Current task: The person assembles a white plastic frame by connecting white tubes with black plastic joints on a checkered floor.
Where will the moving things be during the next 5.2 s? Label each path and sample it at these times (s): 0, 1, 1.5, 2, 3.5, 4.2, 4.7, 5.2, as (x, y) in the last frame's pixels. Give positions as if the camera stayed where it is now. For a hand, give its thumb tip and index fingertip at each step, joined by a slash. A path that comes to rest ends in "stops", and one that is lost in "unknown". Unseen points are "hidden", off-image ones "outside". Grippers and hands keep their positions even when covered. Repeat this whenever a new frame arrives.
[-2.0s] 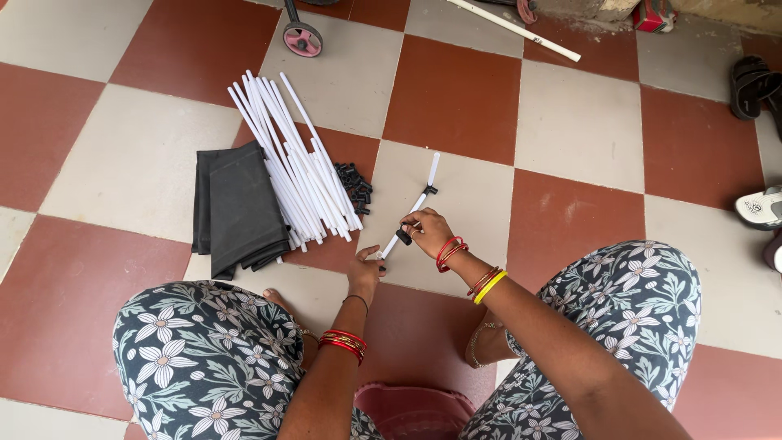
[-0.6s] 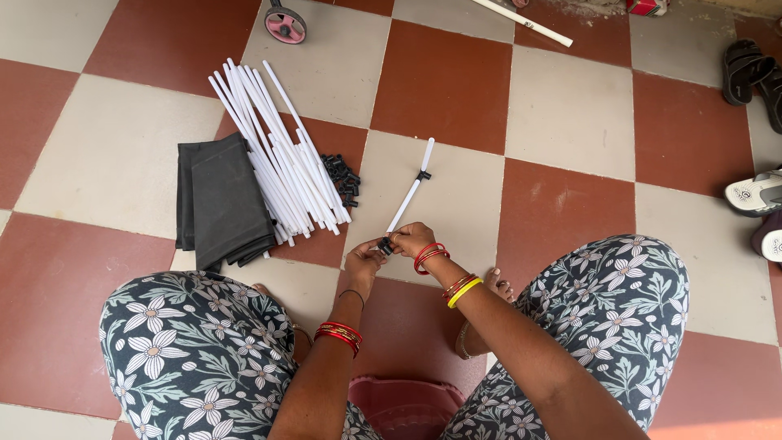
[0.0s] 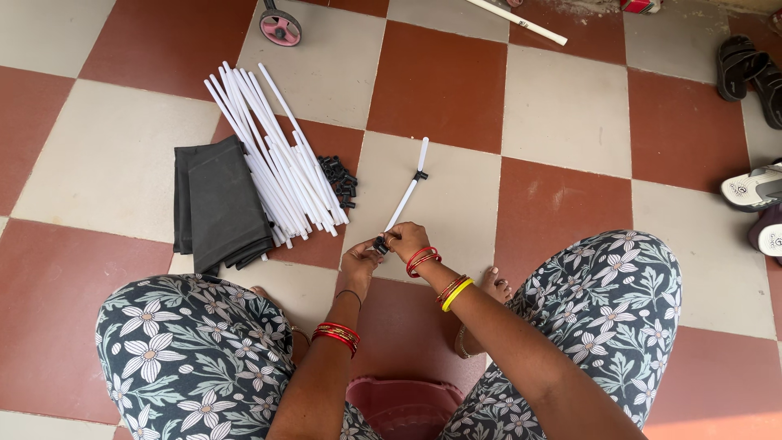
white tube frame with black joints: (402, 204) (405, 201) (405, 202) (403, 202) (434, 220) (408, 234) (409, 227) (408, 237)
black plastic joint: (380, 246) (382, 246) hidden hidden (381, 237) (378, 235) (365, 238) (353, 238)
left hand: (377, 258)/(377, 242) (376, 264)/(380, 243) (373, 260)/(379, 243) (372, 261)/(378, 243) (375, 269)/(379, 242) (378, 255)/(374, 236) (370, 254)/(365, 235) (342, 237)/(341, 230)
right hand: (382, 234)/(386, 241) (400, 248)/(392, 236) (394, 245)/(388, 237) (386, 249)/(388, 239) (387, 245)/(399, 242) (427, 205)/(432, 203) (468, 208)/(470, 187) (470, 205)/(471, 204)

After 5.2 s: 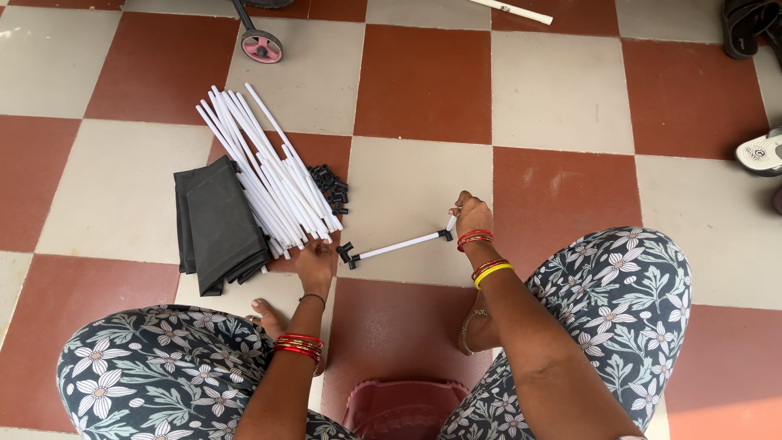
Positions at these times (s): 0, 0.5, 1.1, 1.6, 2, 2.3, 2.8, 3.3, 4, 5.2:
white tube frame with black joints: (398, 246) (396, 244) (395, 246) (394, 246) (394, 246) (393, 244) (392, 246) (393, 247) (387, 246) (380, 232)
left hand: (333, 252)/(332, 245) (343, 252)/(334, 252) (342, 263)/(331, 251) (325, 258)/(333, 251) (343, 258)/(334, 250) (343, 253)/(335, 254) (331, 259)/(334, 261) (336, 256)/(337, 254) (328, 252)/(334, 248) (352, 246)/(348, 242)
right hand: (457, 207)/(459, 206) (455, 209)/(455, 209) (458, 207)/(453, 213) (456, 210)/(453, 214) (459, 207)/(454, 214) (457, 207)/(452, 213) (455, 208)/(451, 214) (456, 209)/(454, 213) (451, 209)/(452, 208) (349, 200)/(350, 200)

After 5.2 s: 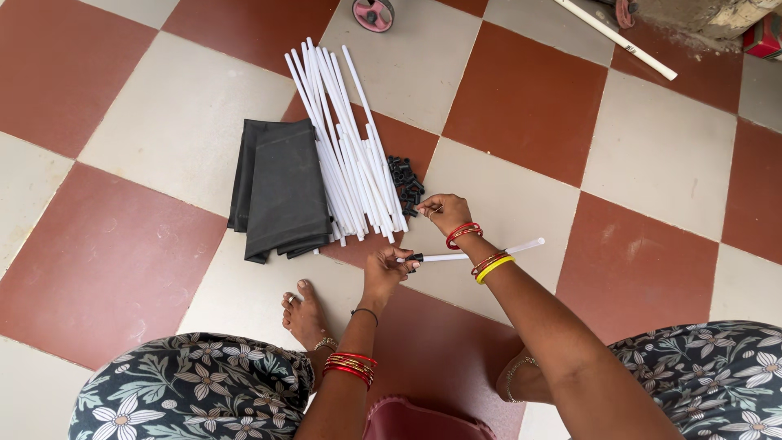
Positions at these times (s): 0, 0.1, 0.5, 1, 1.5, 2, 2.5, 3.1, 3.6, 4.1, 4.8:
white tube frame with black joints: (450, 257) (449, 256) (477, 248) (472, 246) (472, 246) (475, 246) (438, 250) (456, 259) (454, 265) stops
short white plastic tube: hidden hidden hidden hidden hidden (401, 199) (391, 164) (452, 202) (491, 239) (478, 252) (467, 255)
left hand: (416, 262)/(412, 256) (417, 263)/(412, 257) (421, 265)/(416, 259) (423, 264)/(417, 257) (423, 265)/(418, 258) (422, 264)/(417, 257) (420, 258)/(415, 253) (417, 254)/(412, 250) (405, 256)/(402, 255) stops
right hand: (422, 209)/(422, 209) (416, 209)/(415, 208) (402, 221)/(387, 216) (407, 226)/(391, 221) (406, 228)/(390, 210) (406, 215)/(400, 209) (405, 198)/(407, 195) (485, 199)/(488, 192) (547, 223)/(538, 221) (543, 250)/(531, 250) (530, 256)/(516, 254)

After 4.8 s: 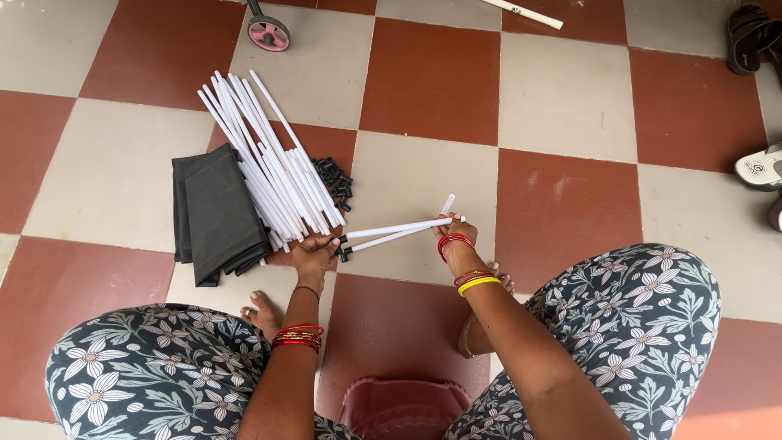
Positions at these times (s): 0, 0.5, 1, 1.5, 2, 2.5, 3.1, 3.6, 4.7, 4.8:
white tube frame with black joints: (391, 238) (390, 236) (391, 234) (391, 234) (387, 237) (385, 236) (384, 238) (383, 238) (374, 240) (375, 240)
right hand: (460, 214)/(448, 215) (455, 211)/(446, 213) (448, 201)/(444, 212) (445, 198)/(442, 208) (433, 207)/(429, 211) (423, 209)/(422, 214) (400, 217)/(400, 214) (399, 216)/(400, 219) (385, 220)/(385, 220) (385, 220)/(384, 226)

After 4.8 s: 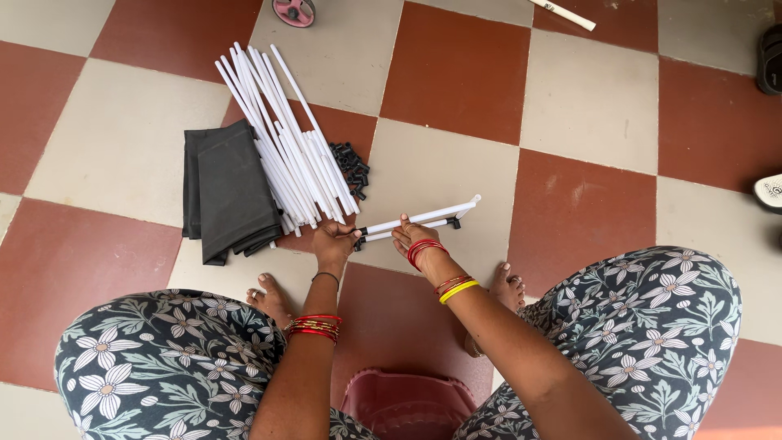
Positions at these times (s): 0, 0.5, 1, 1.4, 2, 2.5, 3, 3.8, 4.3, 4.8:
white tube frame with black joints: (390, 235) (392, 232) (400, 225) (395, 220) (385, 214) (400, 222) (409, 229) stops
black plastic joint: (362, 231) (369, 231) (372, 228) (373, 224) (375, 222) (372, 227) (364, 232) (352, 234) stops
short white plastic tube: (420, 218) (437, 214) (436, 209) (436, 204) (431, 204) (439, 209) (417, 220) (409, 220) stops
black plastic joint: hidden hidden hidden hidden (364, 193) (366, 194) (398, 178) (469, 179) (474, 189) (469, 191)
left hand: (359, 232)/(354, 232) (369, 232)/(364, 231) (373, 228)/(367, 227) (374, 228)/(366, 226) (378, 225)/(370, 225) (375, 230)/(367, 230) (366, 234)/(362, 226) (350, 235)/(348, 230) stops
right hand: (403, 215)/(400, 220) (404, 190)/(397, 212) (382, 193)/(377, 191) (376, 192)/(372, 181) (366, 197)/(367, 186) (369, 190)/(372, 186) (403, 172)/(407, 182) (477, 177)/(474, 183) (481, 189)/(478, 196) (477, 193)/(475, 200)

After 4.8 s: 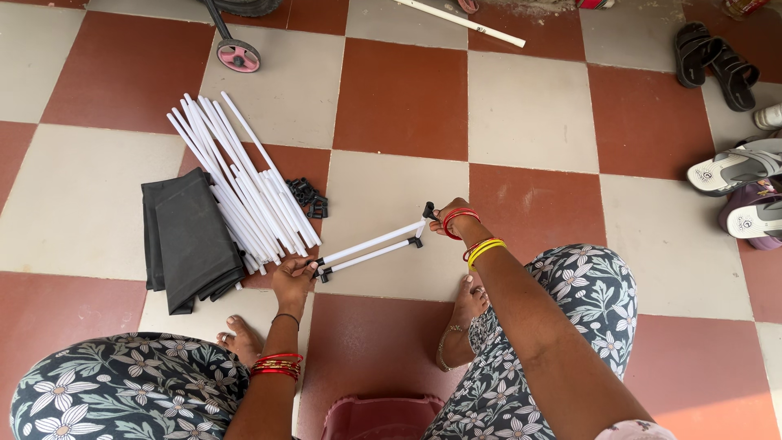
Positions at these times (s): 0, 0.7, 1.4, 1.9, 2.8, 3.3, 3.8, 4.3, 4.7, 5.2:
white tube frame with black joints: (370, 255) (369, 257) (369, 258) (368, 259) (369, 259) (371, 257) (351, 261) stops
black plastic joint: (319, 262) (319, 263) (319, 264) (319, 263) (321, 264) (320, 262) (314, 265) (307, 263) (302, 262) (297, 268)
black plastic joint: (429, 210) (430, 212) (432, 215) (432, 216) (427, 218) (427, 220) (424, 221) (421, 222) (419, 223) (414, 225)
left hand: (316, 265)/(314, 261) (316, 265)/(314, 262) (316, 265)/(315, 262) (317, 265)/(315, 263) (319, 264)/(317, 263) (319, 263)/(315, 260) (394, 240)/(400, 227) (402, 242)/(412, 229) (396, 249)/(411, 232) (394, 243)/(402, 231)
right hand: (436, 211)/(435, 218) (436, 211)/(440, 218) (436, 216)/(440, 224) (438, 217)/(446, 210) (441, 210)/(437, 212) (439, 214)/(438, 214) (432, 217)/(432, 213) (428, 209)/(426, 208) (418, 215)/(427, 212) (413, 219)/(425, 218)

